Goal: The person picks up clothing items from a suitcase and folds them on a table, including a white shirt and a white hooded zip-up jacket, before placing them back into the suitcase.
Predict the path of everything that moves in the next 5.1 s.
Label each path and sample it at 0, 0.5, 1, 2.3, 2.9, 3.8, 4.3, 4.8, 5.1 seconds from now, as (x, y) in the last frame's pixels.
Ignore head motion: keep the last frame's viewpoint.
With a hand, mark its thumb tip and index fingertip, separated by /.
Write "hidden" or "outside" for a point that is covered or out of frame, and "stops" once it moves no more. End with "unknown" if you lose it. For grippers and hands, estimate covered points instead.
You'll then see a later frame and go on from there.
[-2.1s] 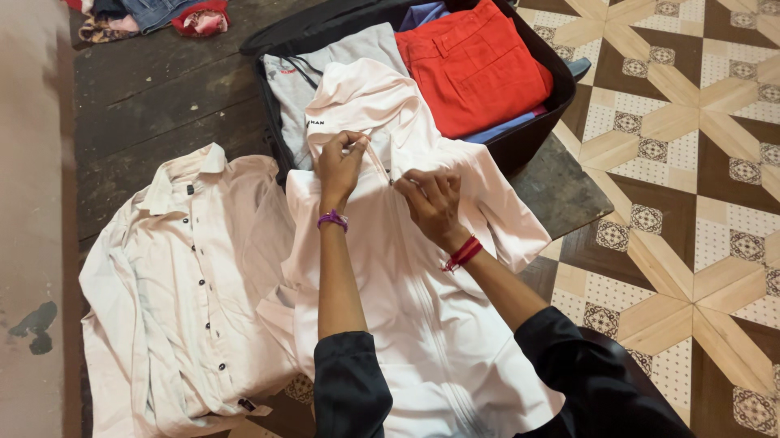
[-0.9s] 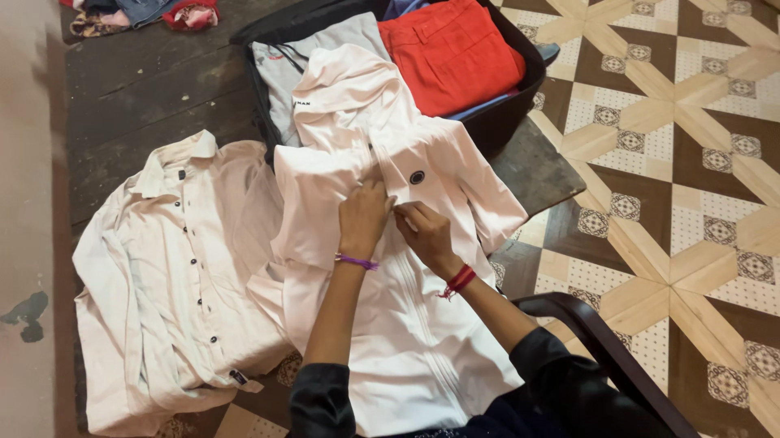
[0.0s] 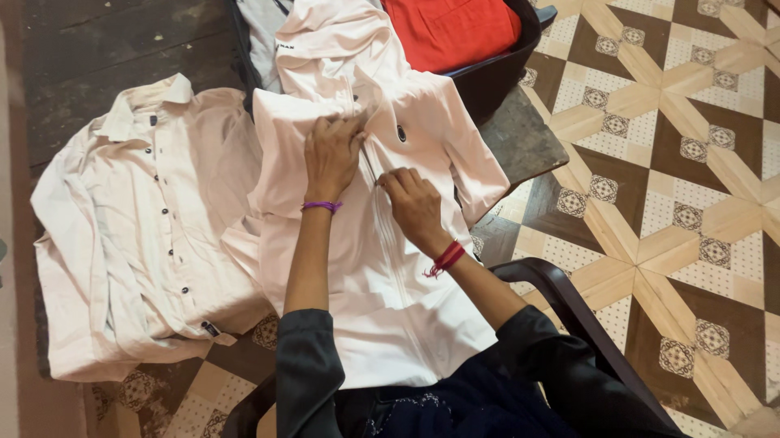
white hooded zip-up jacket: (375, 204) (369, 200) (369, 192) (364, 148) (364, 141) (371, 154) stops
left hand: (365, 133)/(359, 125) (346, 112)/(341, 111) (333, 73)/(326, 74) (280, 62)/(226, 12) (349, 99)/(345, 90) (367, 156)/(362, 158) (372, 150)/(367, 153) (366, 152)/(355, 153) (390, 193)/(371, 189)
right hand: (387, 186)/(382, 182) (390, 219)/(387, 215) (387, 209)/(386, 205) (398, 0)/outside (398, 121)/(395, 108) (366, 177)/(363, 169) (371, 169)/(372, 171) (379, 215)/(379, 216) (389, 224)/(390, 224)

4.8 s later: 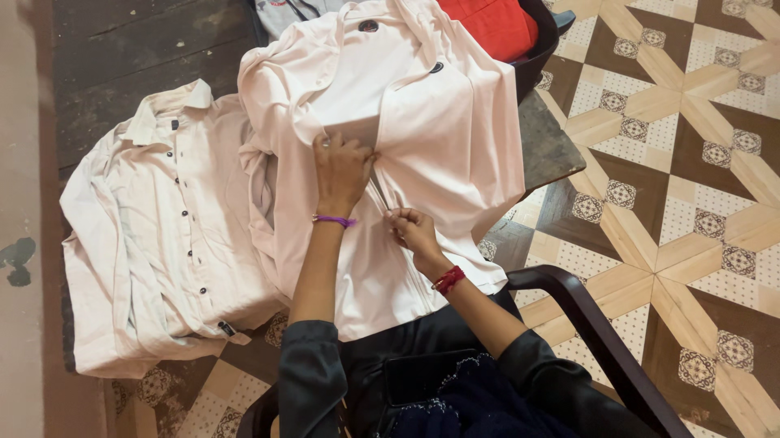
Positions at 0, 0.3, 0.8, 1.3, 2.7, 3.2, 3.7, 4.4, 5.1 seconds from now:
left hand: (379, 155)/(369, 155) (403, 195)/(384, 191) (406, 191)/(405, 190) (386, 168)/(388, 163) (409, 208)/(405, 213) (405, 203)/(400, 209) (399, 193)/(396, 193) (377, 201)/(365, 196) (401, 253)/(393, 263)
right hand: (391, 216)/(391, 217) (400, 226)/(402, 226) (406, 218)/(403, 218) (400, 235)/(397, 238) (409, 231)/(421, 230) (408, 232)/(422, 232) (409, 223)/(408, 218) (416, 262)/(415, 257) (415, 267)/(412, 264)

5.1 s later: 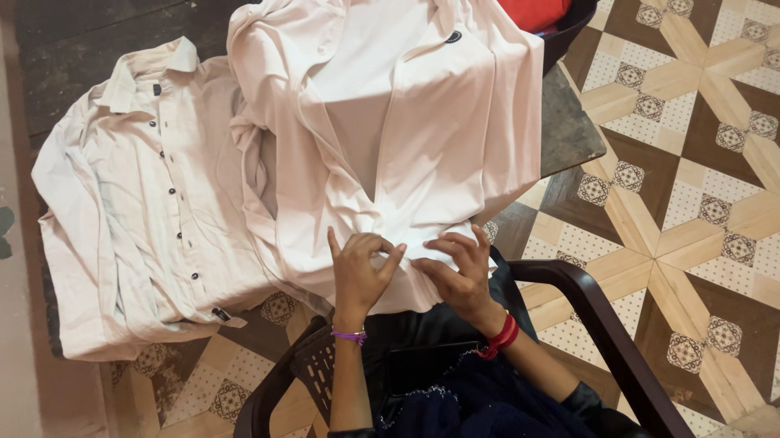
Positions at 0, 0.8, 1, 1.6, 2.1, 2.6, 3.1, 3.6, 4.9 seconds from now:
left hand: (407, 247)/(397, 256) (387, 219)/(383, 222) (385, 215)/(383, 218) (407, 271)/(416, 269) (403, 266)/(414, 271) (406, 268)/(414, 273) (398, 258)/(413, 260) (223, 302)/(222, 288) outside
right hand: (421, 264)/(419, 261) (418, 258)/(416, 256) (414, 256)/(411, 254) (419, 258)/(415, 249) (422, 264)/(416, 256) (421, 272)/(418, 266) (424, 284)/(423, 275) (590, 190)/(588, 185) unknown

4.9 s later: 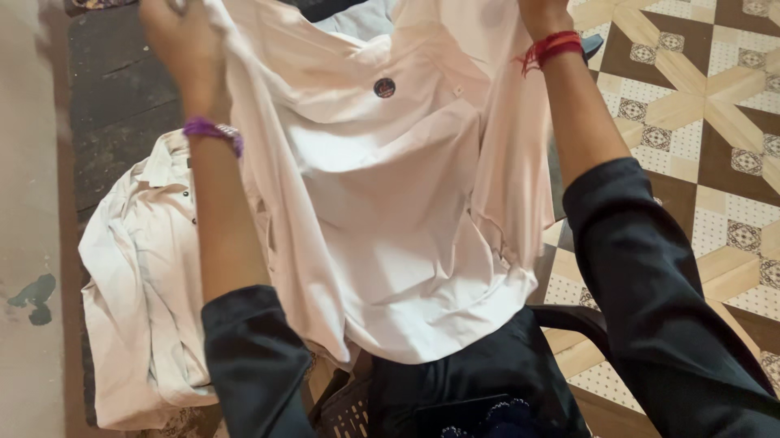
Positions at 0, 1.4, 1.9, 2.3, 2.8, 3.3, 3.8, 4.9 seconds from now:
white hooded zip-up jacket: (390, 176) (400, 225) (414, 220) (428, 206) (424, 215) (423, 191) (421, 203) (427, 205)
left hand: (213, 4)/(206, 1) (231, 337)/(212, 320) (457, 326)/(443, 291) (390, 324)/(390, 308) (300, 93)/(274, 89) outside (363, 97)/(352, 66) (348, 395)/(339, 366)

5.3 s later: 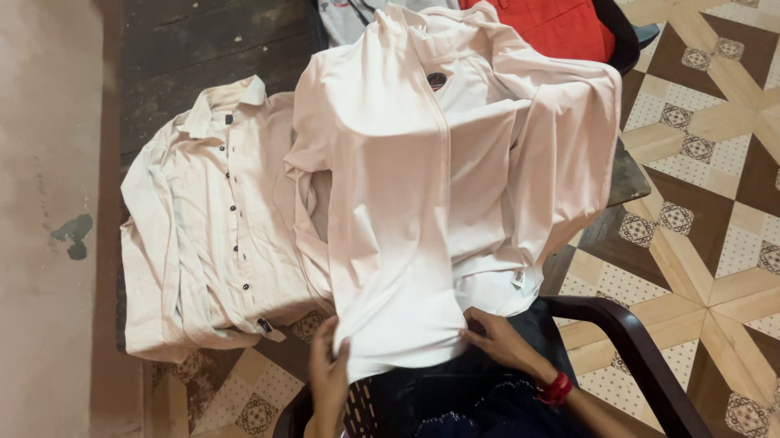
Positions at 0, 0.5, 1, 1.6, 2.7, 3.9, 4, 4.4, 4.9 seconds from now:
white hooded zip-up jacket: (448, 180) (431, 188) (436, 183) (442, 199) (427, 200) (427, 192) (427, 192) (425, 209) (425, 211)
left hand: (356, 336)/(343, 317) (415, 351)/(408, 334) (429, 336)/(438, 324) (468, 370)/(472, 359) (521, 349)/(520, 325) (461, 347)/(460, 314) (471, 339)/(475, 311) (457, 345)/(449, 315) (446, 352)/(435, 322)
right hand: (462, 333)/(470, 327) (483, 333)/(488, 325) (530, 271)/(511, 264) (710, 270)/(706, 261) (533, 67)/(542, 60) (421, 57)/outside (429, 57)/(427, 15) (424, 61)/(437, 24) (487, 8)/outside

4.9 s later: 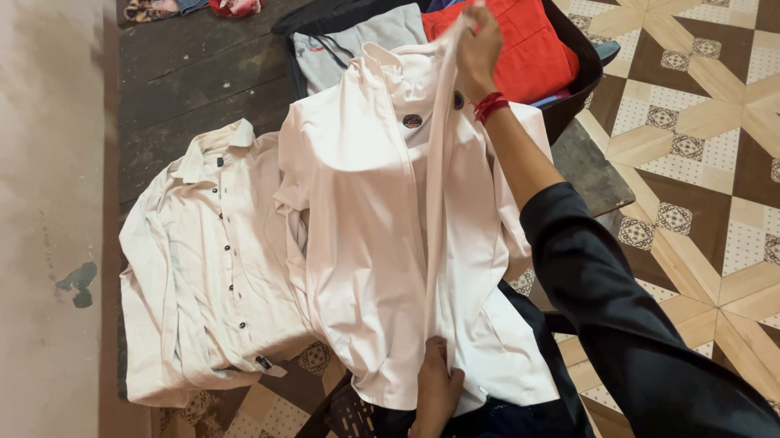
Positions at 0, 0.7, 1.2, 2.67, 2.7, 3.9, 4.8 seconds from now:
white hooded zip-up jacket: (420, 229) (415, 226) (419, 223) (305, 208) (295, 213) (277, 232) (281, 237)
left hand: (452, 369)/(440, 339) (423, 355)/(390, 335) (280, 137)/(275, 126) (70, 242)/(64, 232) (50, 261)/(44, 250) (203, 235)/(185, 218) (292, 356)/(292, 350)
right hand: (465, 31)/(467, 7) (404, 79)/(391, 66) (426, 105)/(418, 71) (321, 105)/(304, 98) (313, 115)/(295, 108) (288, 178)/(264, 163) (411, 309)/(418, 297)

